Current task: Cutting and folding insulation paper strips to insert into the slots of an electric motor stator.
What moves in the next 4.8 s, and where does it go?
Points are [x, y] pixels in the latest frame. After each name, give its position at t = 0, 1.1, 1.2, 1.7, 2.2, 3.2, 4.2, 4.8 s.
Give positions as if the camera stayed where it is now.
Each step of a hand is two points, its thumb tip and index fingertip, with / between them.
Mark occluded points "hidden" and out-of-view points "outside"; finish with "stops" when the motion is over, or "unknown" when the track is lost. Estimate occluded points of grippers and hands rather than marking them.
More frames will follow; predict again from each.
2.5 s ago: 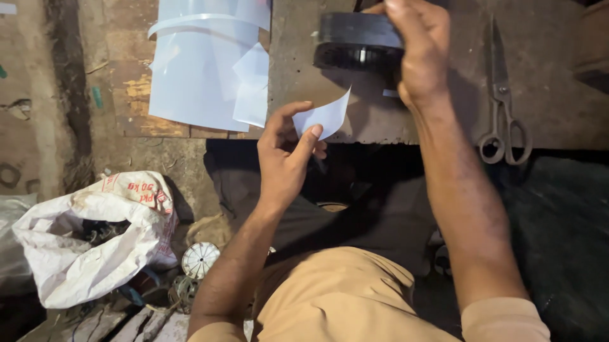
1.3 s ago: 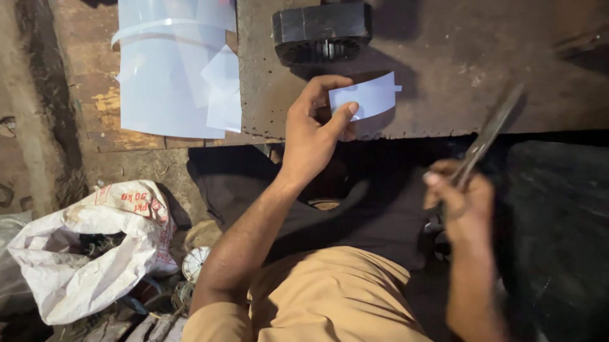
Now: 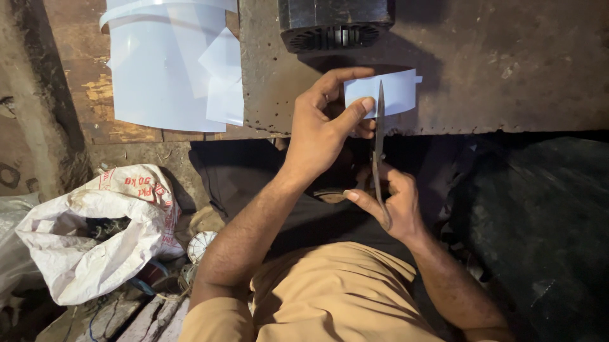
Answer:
small white insulation paper piece: [362, 97] [367, 108] [361, 107] [364, 104] [362, 110] [363, 105] [361, 99] [364, 105]
rectangular white insulation paper offcut: [399, 91] [401, 71] stops
left hand: [369, 102]/[368, 72] [362, 103]/[351, 92] [363, 106]/[358, 75] [368, 112]/[369, 78] [367, 118]/[368, 83] [369, 115]/[370, 79] [367, 105]/[363, 71] [372, 113]/[373, 79]

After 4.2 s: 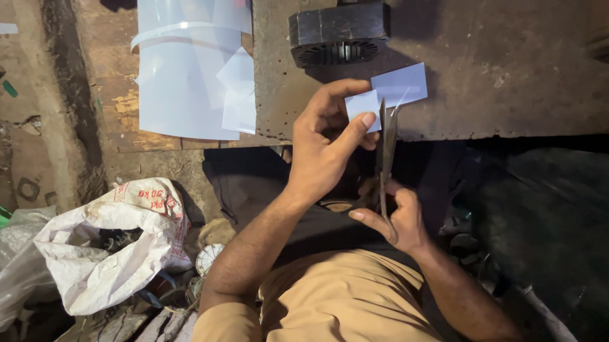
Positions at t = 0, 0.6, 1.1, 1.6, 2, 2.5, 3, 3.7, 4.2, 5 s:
dark metal motor stator: [339, 34] [339, 34] [339, 34] [339, 34] [339, 34] [339, 34] [339, 34] [331, 43] [312, 46] [328, 62]
large metal scissors: [384, 171] [382, 170] [383, 168] [383, 164] [435, 140] [473, 71] stops
small white insulation paper piece: [364, 111] [367, 116] [367, 117] [367, 117] [362, 113] [381, 130] [372, 127] [350, 98] [334, 82] [338, 84]
left hand: [370, 116]/[365, 86] [374, 124]/[375, 93] [374, 124]/[374, 93] [374, 124]/[375, 93] [370, 118]/[368, 80] [368, 119]/[370, 104] [354, 126]/[355, 114] [335, 37]/[323, 20] [300, 30]/[294, 27] [316, 86]/[312, 50]
right hand: [355, 214]/[365, 195] [353, 213]/[366, 189] [353, 211]/[368, 194] [356, 206]/[370, 199] [397, 186]/[413, 164] [394, 147]/[400, 121] [370, 138]/[385, 108] [351, 103]/[363, 94] [346, 90]/[354, 86] [336, 105]/[357, 112]

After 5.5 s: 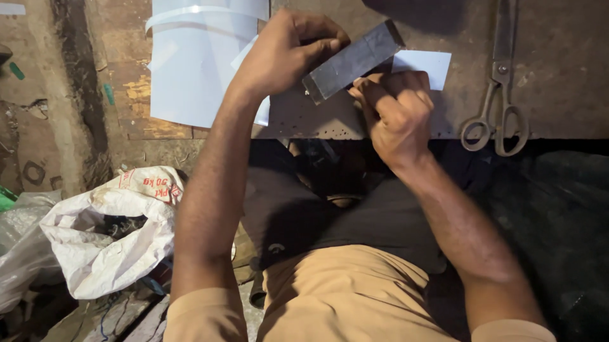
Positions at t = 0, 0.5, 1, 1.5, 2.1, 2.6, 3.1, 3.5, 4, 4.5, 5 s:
large metal scissors: [501, 71] [501, 71] [501, 71] [501, 71] [501, 71] [501, 71] [482, 119] [425, 186] [409, 182] stops
small white insulation paper piece: [358, 82] [356, 81] [355, 81] [356, 82] [356, 92] [389, 134] [406, 126] [411, 112] stops
left hand: [340, 48]/[345, 40] [340, 49]/[341, 44] [343, 48]/[342, 42] [335, 36]/[341, 25] [275, 12]/[277, 5] [391, 139]/[391, 125] [406, 139]/[411, 119] [415, 133]/[419, 103] stops
right hand: [353, 95]/[358, 85] [357, 97]/[356, 84] [357, 97]/[355, 88] [351, 91]/[374, 88] [365, 110]/[375, 108] [407, 151]/[406, 146] [473, 160]/[488, 145] [389, 214]/[393, 215] [372, 212]/[382, 198] stops

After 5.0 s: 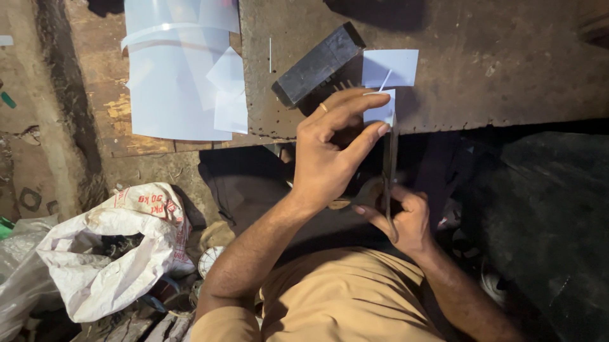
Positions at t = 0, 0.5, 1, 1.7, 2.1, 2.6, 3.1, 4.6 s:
large metal scissors: [389, 175] [392, 175] [393, 174] [392, 174] [424, 167] [484, 115] [396, 175] [388, 175]
small white insulation paper piece: [380, 110] [385, 120] [386, 121] [387, 124] [375, 131] [383, 138] [372, 116] [381, 106]
left hand: [383, 130]/[385, 101] [391, 138]/[392, 111] [391, 140]/[393, 108] [392, 142]/[394, 109] [385, 143]/[384, 107] [378, 147]/[372, 128] [375, 128]/[376, 103] [387, 124]/[391, 95]
right hand: [359, 208]/[369, 192] [359, 207]/[369, 193] [359, 205]/[371, 192] [358, 206]/[374, 202] [369, 198]/[383, 181] [399, 138]/[417, 126] [369, 207]/[372, 197] [357, 208]/[367, 195]

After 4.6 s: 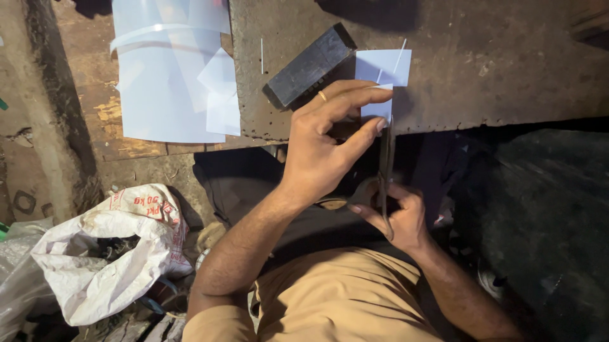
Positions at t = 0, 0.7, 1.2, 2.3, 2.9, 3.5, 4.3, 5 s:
dark metal motor stator: [309, 66] [309, 66] [309, 66] [309, 66] [309, 66] [309, 66] [289, 75] [292, 75]
large metal scissors: [384, 175] [384, 173] [386, 172] [416, 157] [458, 60] stops
small white insulation paper piece: [377, 106] [377, 107] [378, 115] [378, 120] [380, 134] [367, 140] [322, 106] [312, 101]
left hand: [383, 125]/[387, 95] [383, 126]/[387, 100] [382, 135]/[387, 103] [385, 140]/[379, 84] [367, 125]/[369, 107] [355, 142]/[353, 126] [287, 71]/[277, 44] [295, 76]/[279, 44]
right hand: [354, 208]/[364, 195] [356, 206]/[368, 193] [356, 207]/[369, 192] [375, 196]/[395, 171] [384, 148]/[390, 133] [363, 149]/[378, 121] [330, 116]/[336, 103] [322, 117]/[327, 107]

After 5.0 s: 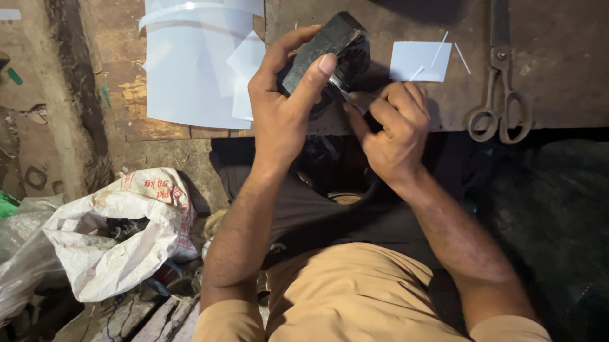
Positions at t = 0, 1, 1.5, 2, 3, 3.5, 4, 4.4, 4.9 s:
dark metal motor stator: [326, 63] [342, 80] [341, 80] [338, 79] [336, 77] [339, 78] [339, 70] [298, 1] [301, 10]
small white insulation paper piece: [341, 92] hidden hidden [348, 96] [344, 95] [347, 94] [363, 104] [404, 84] [398, 112]
left hand: [331, 63]/[316, 30] [356, 92]/[338, 52] [315, 64]/[326, 51] [326, 69]/[328, 61] [321, 61]/[321, 51] [324, 63]/[326, 48] [336, 79]/[326, 47] outside [388, 110]/[387, 79]
right hand: [349, 110]/[357, 99] [351, 111]/[355, 97] [347, 107]/[353, 98] [352, 108]/[348, 102] [344, 103]/[365, 97] [345, 108]/[347, 99] [372, 118]/[380, 106] [400, 101]/[422, 62] [399, 121]/[414, 87]

